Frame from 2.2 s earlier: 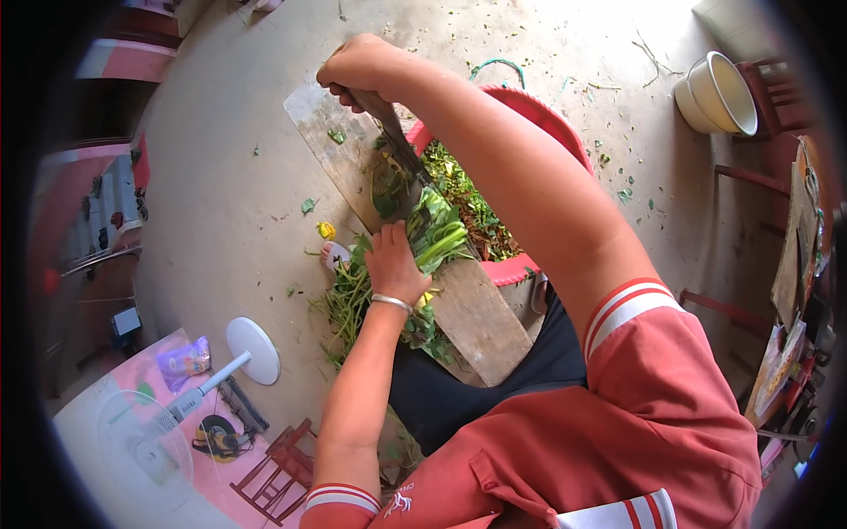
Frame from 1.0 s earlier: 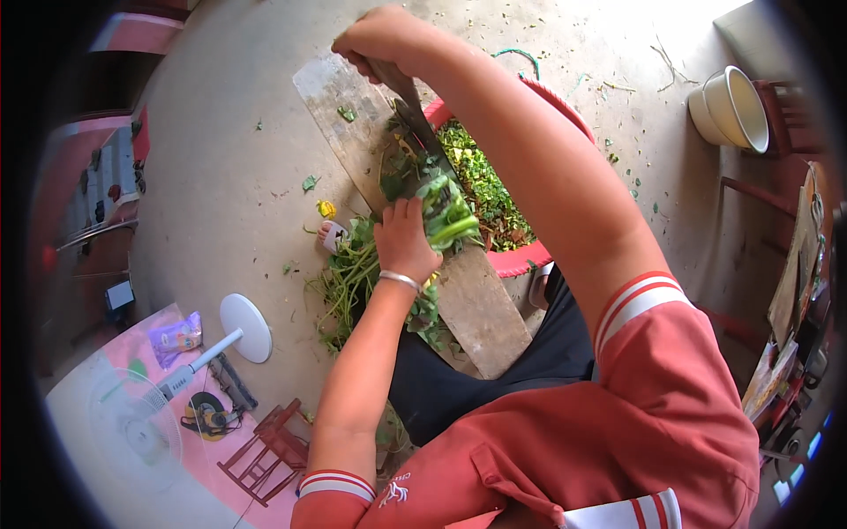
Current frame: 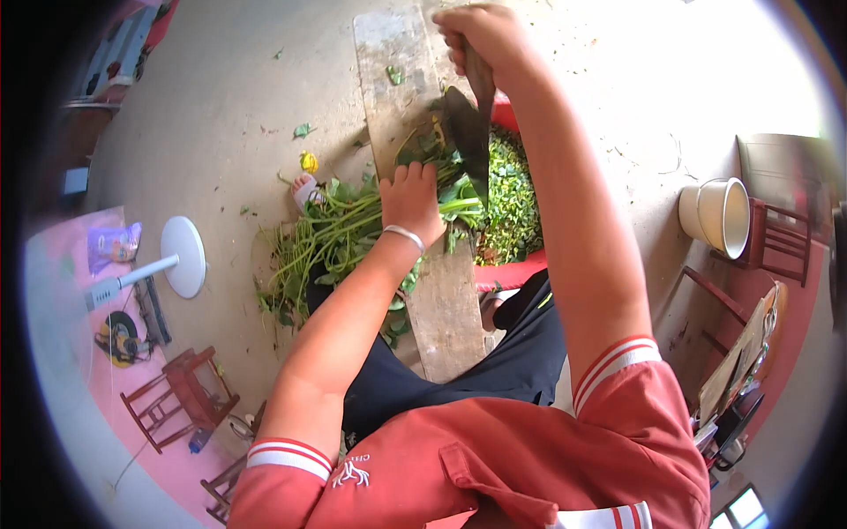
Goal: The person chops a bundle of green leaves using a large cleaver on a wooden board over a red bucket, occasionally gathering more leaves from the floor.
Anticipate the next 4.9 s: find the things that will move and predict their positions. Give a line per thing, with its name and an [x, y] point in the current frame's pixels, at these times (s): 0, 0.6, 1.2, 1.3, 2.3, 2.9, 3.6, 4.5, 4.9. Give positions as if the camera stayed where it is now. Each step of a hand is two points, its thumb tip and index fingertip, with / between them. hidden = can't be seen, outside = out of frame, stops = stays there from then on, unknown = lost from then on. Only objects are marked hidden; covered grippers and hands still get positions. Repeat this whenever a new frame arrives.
large cleaver with wooden handle: [472, 122] [472, 115] [469, 125] [467, 131] [486, 158] [486, 158] [479, 128] [467, 112] [478, 131]
bundle of leafy green vines: [355, 225] [356, 230] [355, 229] [355, 228] [334, 247] [336, 232] [348, 232] [356, 226] [349, 223]
left hand: [430, 211]/[429, 177] [432, 218]/[434, 183] [434, 215]/[430, 179] [436, 214]/[431, 179] [431, 194]/[422, 177] [412, 219]/[405, 177] [411, 233]/[412, 190] [418, 224]/[422, 184] [421, 211]/[420, 178]
right hand: [443, 32]/[456, 53] [441, 9]/[453, 23] [428, 19]/[443, 44] [433, 39]/[446, 66] [384, 228]/[388, 189] [427, 231]/[434, 209] [448, 163]/[456, 150] [430, 24]/[434, 16] [448, 141]/[454, 126]

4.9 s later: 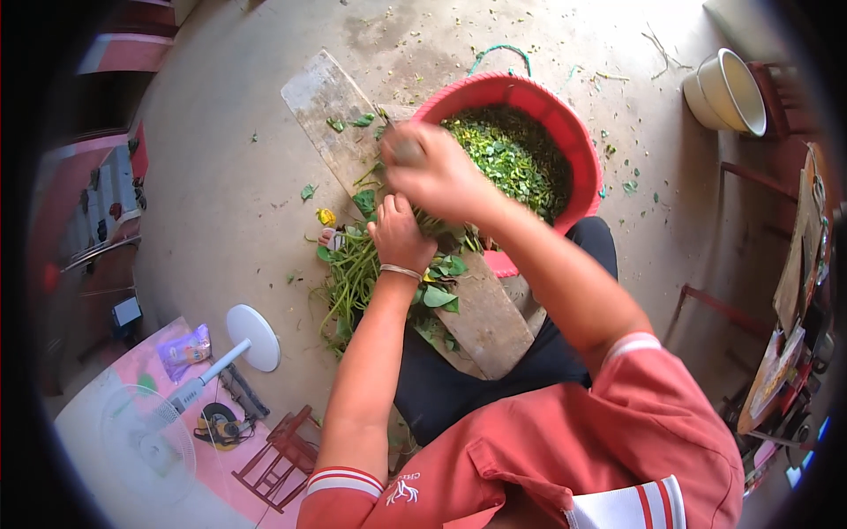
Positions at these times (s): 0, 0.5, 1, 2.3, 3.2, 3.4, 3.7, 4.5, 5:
large cleaver with wooden handle: [401, 149] [409, 147] [386, 146] [427, 150] [415, 181] [412, 184] [418, 158] [416, 191] [407, 200]
bundle of leafy green vines: [364, 264] [366, 262] [371, 265] [376, 271] [374, 270] [374, 276] [375, 266] [377, 268] [374, 289]
left hand: [425, 226]/[408, 198] [429, 216]/[411, 196] [435, 215]/[416, 191] [443, 244]/[422, 217] [438, 222]/[431, 200] [439, 228]/[431, 204] [445, 218]/[433, 192] [448, 202]/[439, 188] [461, 176]/[427, 159]
right hand: [389, 168]/[387, 152] [389, 187]/[388, 169] [353, 137]/[355, 120] [366, 75]/[367, 76] [386, 113]/[397, 122] [398, 121]/[403, 134] [364, 82]/[371, 89] [440, 187]/[437, 176] [398, 173]/[415, 149]

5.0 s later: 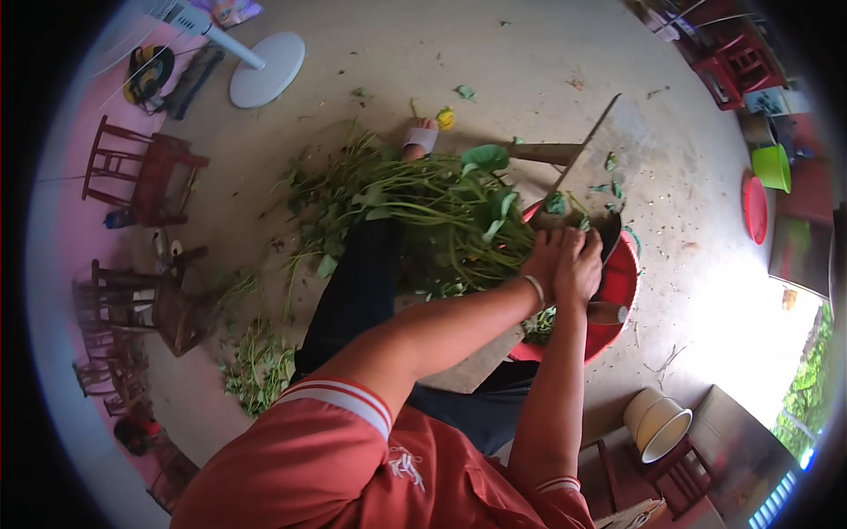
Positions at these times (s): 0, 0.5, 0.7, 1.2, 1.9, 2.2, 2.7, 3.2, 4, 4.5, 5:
large cleaver with wooden handle: [602, 271] [602, 271] [602, 271] [602, 271] [632, 258] [618, 272] [611, 276] [612, 272] [609, 270] [602, 265] [594, 262]
bundle of leafy green vines: [430, 214] [440, 205] [445, 205] [459, 207] [467, 208] [464, 208] [469, 210] [472, 215] [477, 214] [479, 219] [485, 200]
left hand: [574, 272]/[580, 239] [551, 298]/[586, 237] [521, 292]/[551, 230] [523, 261]/[546, 241] [532, 260]/[553, 244] [529, 259]/[551, 247] [537, 261]/[554, 251] [543, 262]/[556, 252] [543, 267]/[557, 257] [544, 262]/[570, 247] [533, 241]/[555, 228]
right hand: [579, 227]/[590, 230] [588, 237]/[592, 227] [576, 238]/[582, 228] [607, 291]/[625, 285] [682, 206]/[680, 202] [659, 242]/[650, 248] [644, 261]/[639, 263] [654, 247]/[648, 252] [653, 241]/[645, 246] [606, 275]/[609, 272] [518, 381]/[526, 373]

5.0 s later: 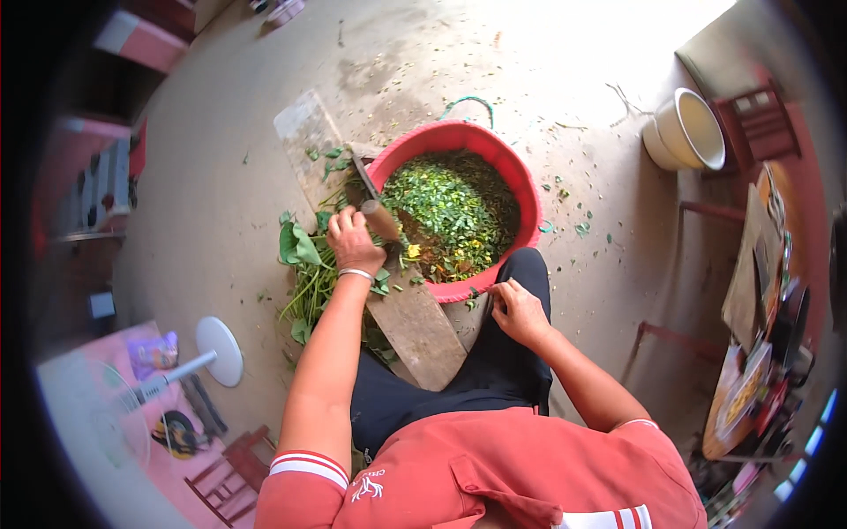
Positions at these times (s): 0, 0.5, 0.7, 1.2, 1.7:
bundle of leafy green vines: [315, 271] [237, 364] [198, 445] outside [355, 476]
left hand: [370, 237]/[362, 216] [161, 357]/[152, 357] [113, 461]/[110, 463] [178, 528]/outside [326, 457]/[299, 456]

